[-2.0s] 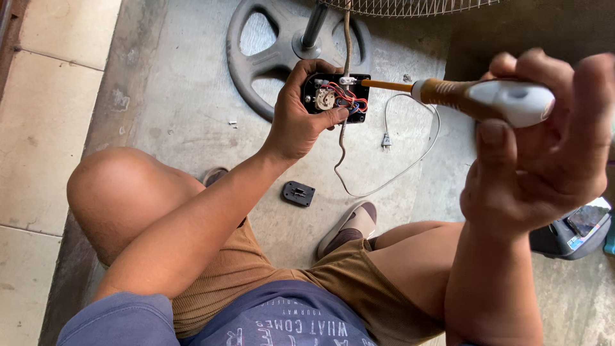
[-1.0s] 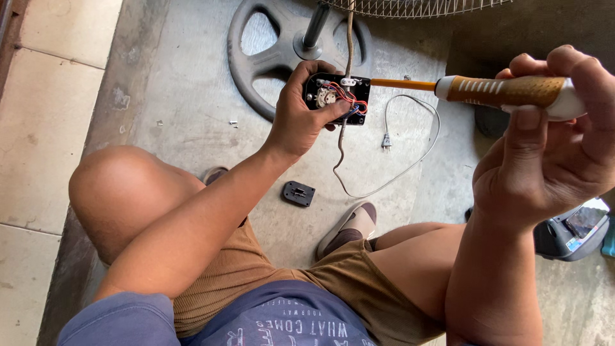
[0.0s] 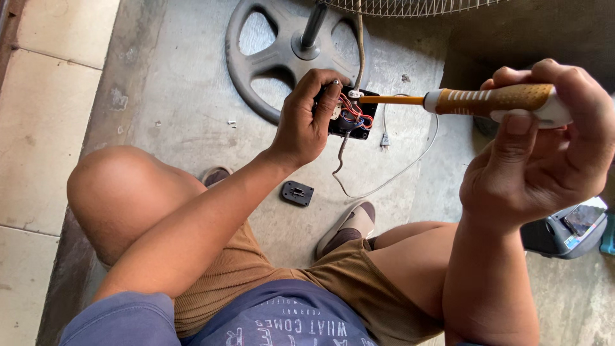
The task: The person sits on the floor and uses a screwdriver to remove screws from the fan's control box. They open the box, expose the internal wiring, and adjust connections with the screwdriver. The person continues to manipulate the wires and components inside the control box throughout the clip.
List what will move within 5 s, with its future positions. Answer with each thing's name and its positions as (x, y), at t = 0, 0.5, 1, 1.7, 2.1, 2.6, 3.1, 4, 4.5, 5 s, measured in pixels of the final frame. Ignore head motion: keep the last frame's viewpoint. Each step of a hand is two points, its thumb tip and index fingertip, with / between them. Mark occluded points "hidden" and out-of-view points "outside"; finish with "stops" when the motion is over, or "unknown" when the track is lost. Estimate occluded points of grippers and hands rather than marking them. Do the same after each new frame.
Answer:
orange and white screwdriver: (466, 102) (459, 100) (450, 102) (445, 105) (444, 105) (425, 109) (430, 104) stops
right hand: (515, 110)/(554, 86) (503, 106)/(535, 83) (495, 115)/(535, 89) (491, 115)/(526, 90) (490, 118)/(523, 97) (450, 118)/(491, 84) (458, 121)/(499, 75) (454, 120)/(507, 70) (461, 116)/(503, 64) (448, 117)/(496, 76)

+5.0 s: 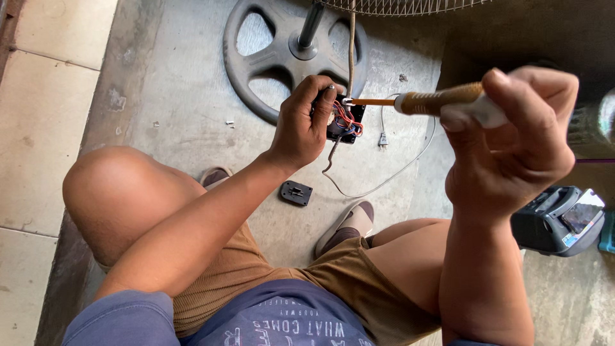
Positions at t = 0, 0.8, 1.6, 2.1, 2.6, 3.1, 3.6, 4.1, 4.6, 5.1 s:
orange and white screwdriver: (430, 103) (430, 104) (435, 100) (430, 101) (433, 98) (438, 94) (440, 93) (465, 82) (468, 83) (491, 77)
right hand: (446, 116)/(493, 76) (458, 121)/(508, 73) (472, 115)/(514, 68) (458, 120)/(505, 71) (465, 120)/(516, 67) (469, 110)/(524, 59) (484, 102)/(519, 64) (519, 92)/(564, 56) (534, 91)/(573, 55) (553, 90)/(586, 64)

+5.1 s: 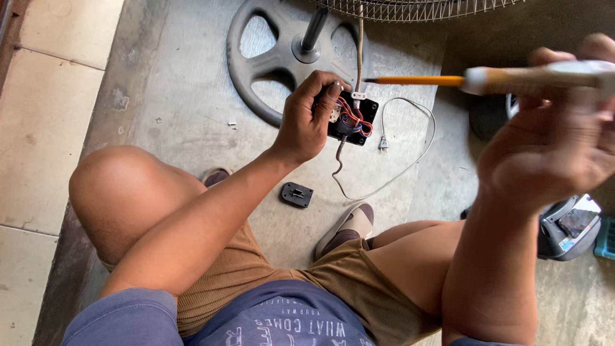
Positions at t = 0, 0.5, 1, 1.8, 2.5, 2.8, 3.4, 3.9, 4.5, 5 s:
orange and white screwdriver: (493, 81) (389, 109) (407, 161) (371, 111) (398, 160) (391, 159) (390, 159) (390, 149) (395, 142) (399, 144)
black fan control box with wires: (351, 118) (347, 119) (349, 118) (344, 119) (352, 111) (348, 112) (344, 105) (353, 108) (359, 106) (362, 103)
small white cable clamp: (358, 95) (358, 96) (363, 97) (350, 90) (342, 82) (336, 76) (201, 125) (200, 100) (217, 101) (217, 101)
left hand: (338, 88)/(344, 91) (337, 89)/(342, 89) (341, 89)/(345, 89) (345, 93)/(349, 86) (337, 83)/(344, 83) (328, 71)/(337, 72) (203, 118)/(203, 120) (201, 95)/(199, 96) (214, 95)/(209, 96) (203, 93)/(205, 89)
right hand: (553, 94)/(586, 69) (362, 105)/(369, 82) (372, 102)/(374, 97) (348, 98)/(355, 93) (366, 96)/(359, 91) (364, 99)/(359, 97) (367, 95)/(364, 89) (373, 97)/(370, 93) (382, 93)/(380, 89) (386, 89)/(383, 85)

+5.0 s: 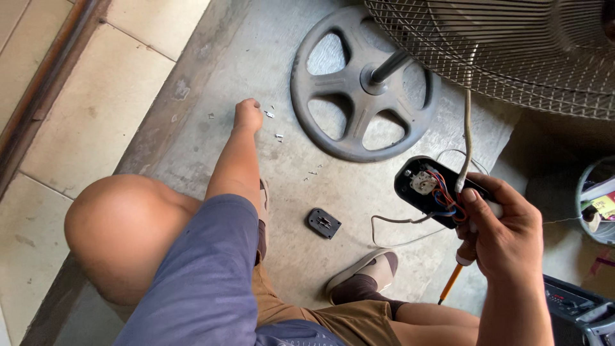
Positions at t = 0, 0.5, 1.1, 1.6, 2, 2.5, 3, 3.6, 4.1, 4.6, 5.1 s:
orange and white screwdriver: (466, 253) (481, 257) (490, 271) (479, 276) (482, 283) (489, 279) (488, 276) (483, 274) (490, 287) (522, 267) (518, 294)
black fan control box with wires: (433, 191) (440, 189) (468, 204) (463, 215) (463, 221) (478, 212) (493, 208) (478, 205) (471, 212) (471, 210) (477, 213)
left hand: (257, 104)/(260, 100) (434, 173)/(431, 135) (463, 239)/(481, 204) (448, 252)/(461, 231) (455, 228)/(449, 224) (457, 228)/(439, 230) (458, 266)/(501, 253) (458, 256)/(491, 205) (458, 249)/(477, 170) (460, 242)/(472, 172) (456, 247)/(482, 167)
right hand: (467, 190)/(463, 179) (470, 189)/(466, 175) (504, 209)/(492, 188) (488, 218)/(482, 198) (482, 215)/(479, 200) (507, 212)/(508, 196) (527, 214)/(514, 197) (521, 211)/(505, 195) (516, 221)/(516, 197) (494, 236)/(507, 232) (528, 233)/(527, 231)

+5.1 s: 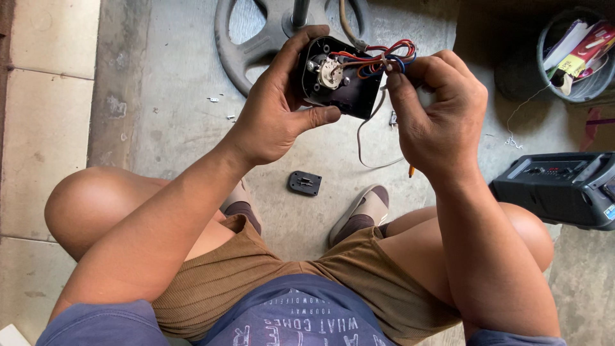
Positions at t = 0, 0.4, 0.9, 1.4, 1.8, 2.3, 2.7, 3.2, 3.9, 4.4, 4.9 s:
orange and white screwdriver: (415, 139) (420, 108) (410, 129) (481, 69) (463, 68) (461, 65) (458, 65) (435, 62) (442, 61) (437, 67) (446, 63)
black fan control box with wires: (342, 77) (336, 73) (330, 67) (330, 73) (334, 76) (333, 77) (333, 77) (319, 77) (329, 88) stops
left hand: (341, 117)/(325, 30) (337, 112)/(319, 26) (336, 106)/(312, 27) (342, 111)/(324, 22) (343, 112)/(328, 26) (343, 115)/(326, 27) (342, 114)/(325, 28) (319, 100)/(307, 36) (323, 105)/(325, 46) stops
right hand: (398, 78)/(398, 77) (380, 88)/(388, 79) (409, 115)/(417, 68) (566, 100)/(587, 38) (535, 90)/(584, 32) (534, 87)/(566, 31) (532, 88)/(565, 34) (482, 68)/(515, 47) (517, 67)/(572, 4) (520, 84)/(590, 6) (507, 93)/outside

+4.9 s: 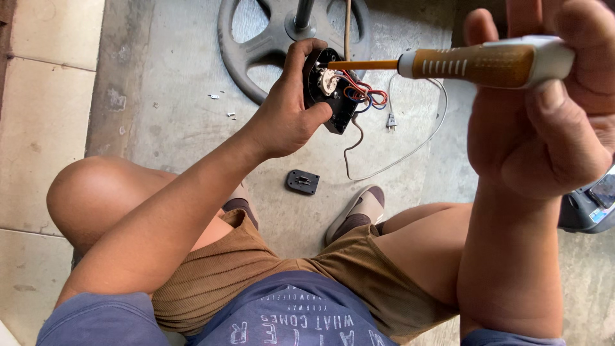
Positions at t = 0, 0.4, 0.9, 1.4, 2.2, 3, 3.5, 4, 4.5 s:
orange and white screwdriver: (449, 64) (445, 54) (443, 53) (441, 63) (431, 53) (436, 56) (452, 54) (404, 93) (350, 120)
black fan control box with wires: (331, 89) (330, 90) (328, 90) (328, 89) (322, 85) (322, 89) (319, 87) (323, 81) (312, 78)
left hand: (326, 108)/(325, 46) (325, 107)/(325, 48) (325, 107)/(324, 48) (324, 105)/(323, 46) (319, 99)/(313, 44) (321, 102)/(314, 46) (320, 97)/(316, 46) (314, 61)/(322, 66) (298, 62)/(305, 61)
right hand: (508, 94)/(589, 4) (525, 74)/outside (504, 68)/outside (494, 74)/outside (490, 65)/outside (474, 58)/outside (502, 62)/outside (442, 99)/(471, 49) (367, 147)/(375, 125)

